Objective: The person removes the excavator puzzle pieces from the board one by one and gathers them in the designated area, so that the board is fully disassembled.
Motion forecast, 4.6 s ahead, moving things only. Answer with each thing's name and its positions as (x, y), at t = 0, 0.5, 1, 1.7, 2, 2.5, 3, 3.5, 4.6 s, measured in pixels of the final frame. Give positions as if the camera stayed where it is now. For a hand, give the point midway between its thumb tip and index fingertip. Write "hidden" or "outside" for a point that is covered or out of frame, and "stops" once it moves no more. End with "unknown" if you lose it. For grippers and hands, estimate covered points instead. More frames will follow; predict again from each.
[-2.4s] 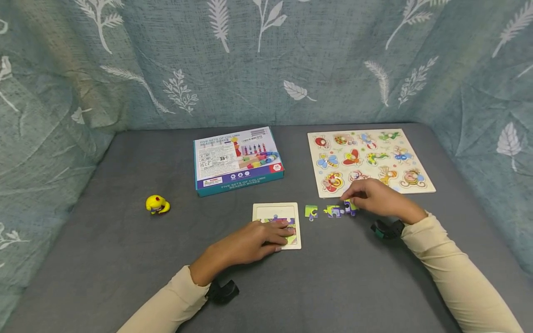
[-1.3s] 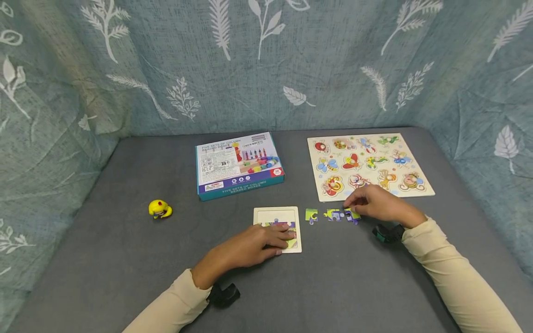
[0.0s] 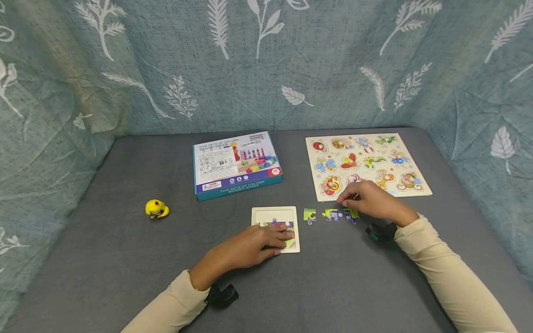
left hand: (276, 244) (278, 243) (277, 245) (267, 248) stops
right hand: (329, 202) (317, 204) (304, 208) (294, 206) (285, 207) (270, 208) (259, 212) (253, 215) (249, 218)

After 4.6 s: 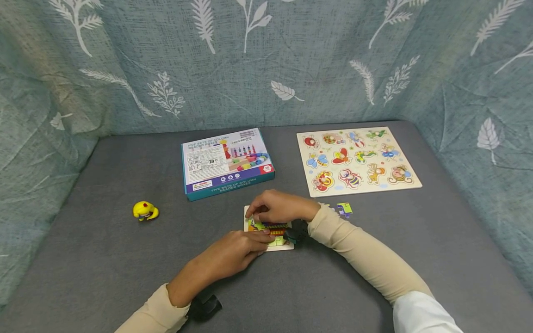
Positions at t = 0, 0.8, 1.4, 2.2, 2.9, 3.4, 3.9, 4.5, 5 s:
orange and green puzzle piece: (255, 225) (255, 224) (257, 220) (277, 216) (294, 216) (301, 218) (306, 222) (307, 226) (306, 228)
right hand: (241, 217) (243, 219) (247, 210) (264, 207) (279, 207) (287, 209) (290, 214) (292, 217) (292, 219)

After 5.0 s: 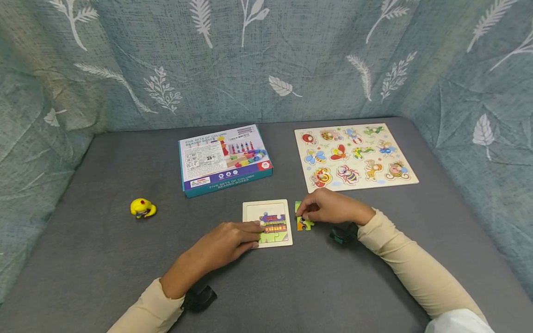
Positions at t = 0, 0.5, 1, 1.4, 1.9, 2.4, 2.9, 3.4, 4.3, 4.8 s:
right hand: (290, 216) (290, 216) (280, 213) (272, 213) (265, 212) (261, 209) (256, 210) (255, 211) stops

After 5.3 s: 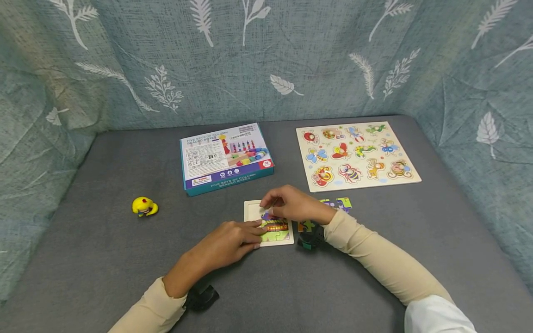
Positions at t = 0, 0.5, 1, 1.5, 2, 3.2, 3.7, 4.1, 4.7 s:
purple and orange center puzzle piece: (268, 218) (269, 218) (269, 216) (276, 211) (285, 213) (309, 214) (316, 216) (321, 220) (325, 224)
right hand: (256, 209) (254, 210) (257, 212) (260, 205) (270, 204) (295, 204) (302, 207) (307, 211) (311, 215)

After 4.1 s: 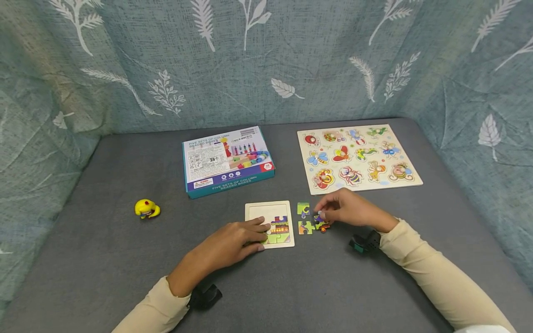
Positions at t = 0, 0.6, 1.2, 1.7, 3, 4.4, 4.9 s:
right hand: (308, 213) (311, 217) (311, 214) (296, 212) (266, 210) (262, 211) (262, 212)

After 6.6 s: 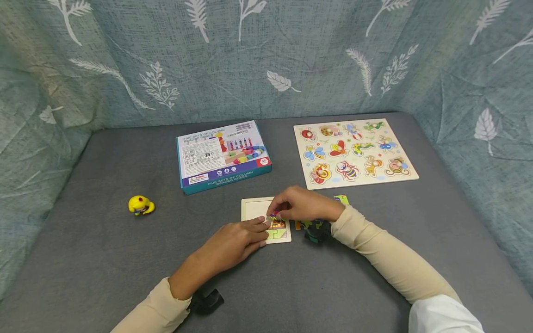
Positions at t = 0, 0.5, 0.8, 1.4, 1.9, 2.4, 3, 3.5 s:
purple and red striped puzzle piece: (277, 217) (280, 213) (286, 214) (306, 215) (320, 215) (328, 215) (340, 217) (341, 222)
left hand: (258, 237) (258, 238) (259, 237) (259, 237) (256, 234) (248, 228) (242, 230) (241, 229)
right hand: (263, 214) (266, 207) (274, 209) (291, 208) (303, 208) (314, 209) (323, 213) (323, 217)

